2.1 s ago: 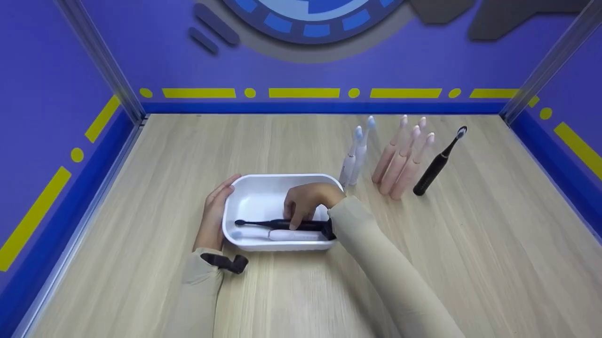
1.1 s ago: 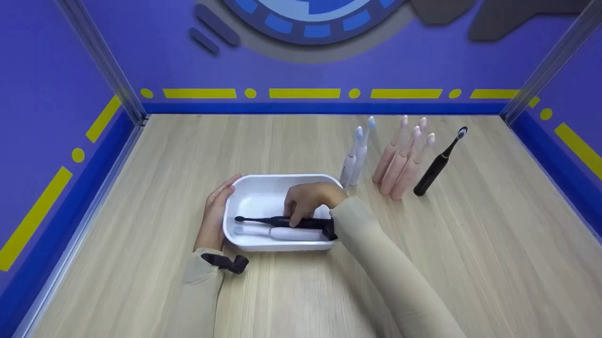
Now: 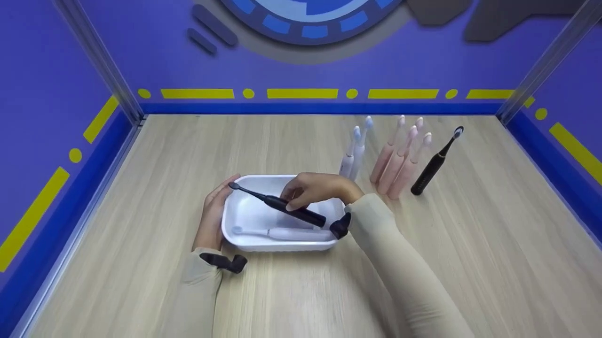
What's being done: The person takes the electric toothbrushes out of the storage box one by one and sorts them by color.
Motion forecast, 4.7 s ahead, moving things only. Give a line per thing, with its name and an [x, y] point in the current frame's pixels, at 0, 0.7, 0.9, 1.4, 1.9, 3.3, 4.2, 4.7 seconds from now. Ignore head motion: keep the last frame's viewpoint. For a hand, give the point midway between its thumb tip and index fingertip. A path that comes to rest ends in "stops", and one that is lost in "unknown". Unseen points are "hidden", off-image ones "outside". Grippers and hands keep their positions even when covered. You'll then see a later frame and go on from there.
black electric toothbrush: [281, 205] [293, 190] [301, 187] [336, 181] [367, 179] [432, 191] [440, 190] [443, 190]
right hand: [289, 210] [301, 197] [309, 195] [343, 191] [373, 189] [432, 200] [438, 202] [439, 201]

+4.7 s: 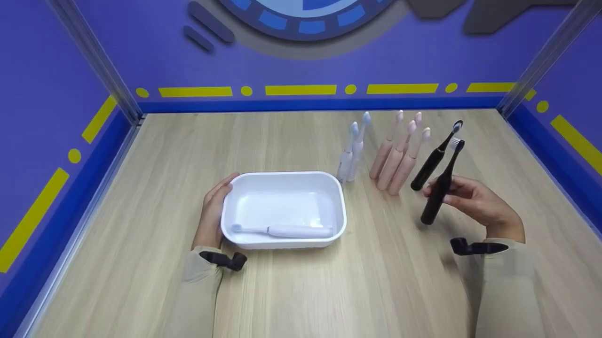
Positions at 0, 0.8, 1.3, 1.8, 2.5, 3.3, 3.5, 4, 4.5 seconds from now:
black electric toothbrush: [442, 185] [451, 178] [457, 172] [454, 167] stops
right hand: [439, 196] [448, 186] [453, 181] [452, 175] [443, 178] stops

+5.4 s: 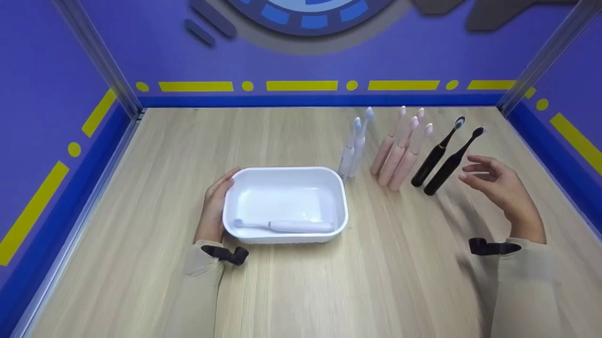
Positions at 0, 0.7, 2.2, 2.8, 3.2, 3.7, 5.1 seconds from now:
right hand: [465, 170] [443, 186] [329, 187] [302, 196] [288, 202] [285, 213] [287, 229]

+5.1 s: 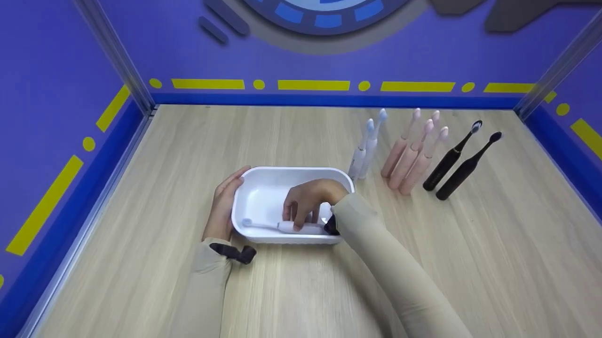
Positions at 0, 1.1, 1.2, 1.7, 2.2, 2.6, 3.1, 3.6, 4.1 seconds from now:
white electric toothbrush: [292, 227] [295, 218] [295, 217] [297, 207] [299, 192] [305, 182] [324, 171] [339, 161] [356, 157]
right hand: [295, 230] [302, 224] [302, 223] [304, 212] [303, 197] [308, 187] [327, 178] [344, 168] [360, 164]

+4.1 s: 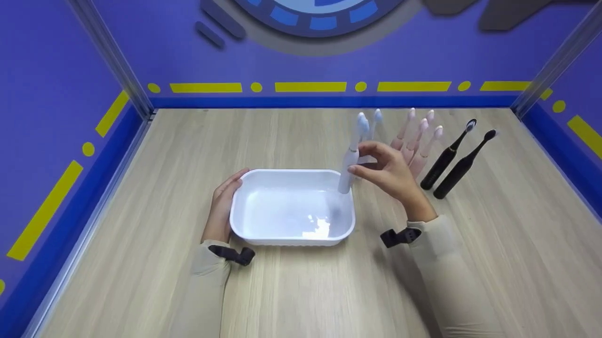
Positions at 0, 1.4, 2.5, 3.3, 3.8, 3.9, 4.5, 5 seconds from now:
white electric toothbrush: [352, 158] [373, 160] [368, 163] stops
right hand: [356, 164] [377, 168] [373, 168] stops

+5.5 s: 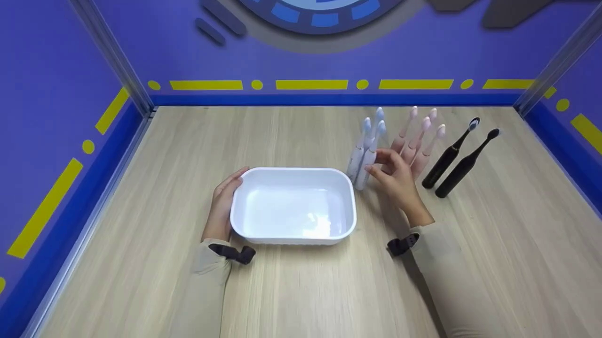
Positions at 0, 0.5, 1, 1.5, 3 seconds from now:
right hand: [374, 164] [374, 164] [376, 163] [379, 162] [385, 169]

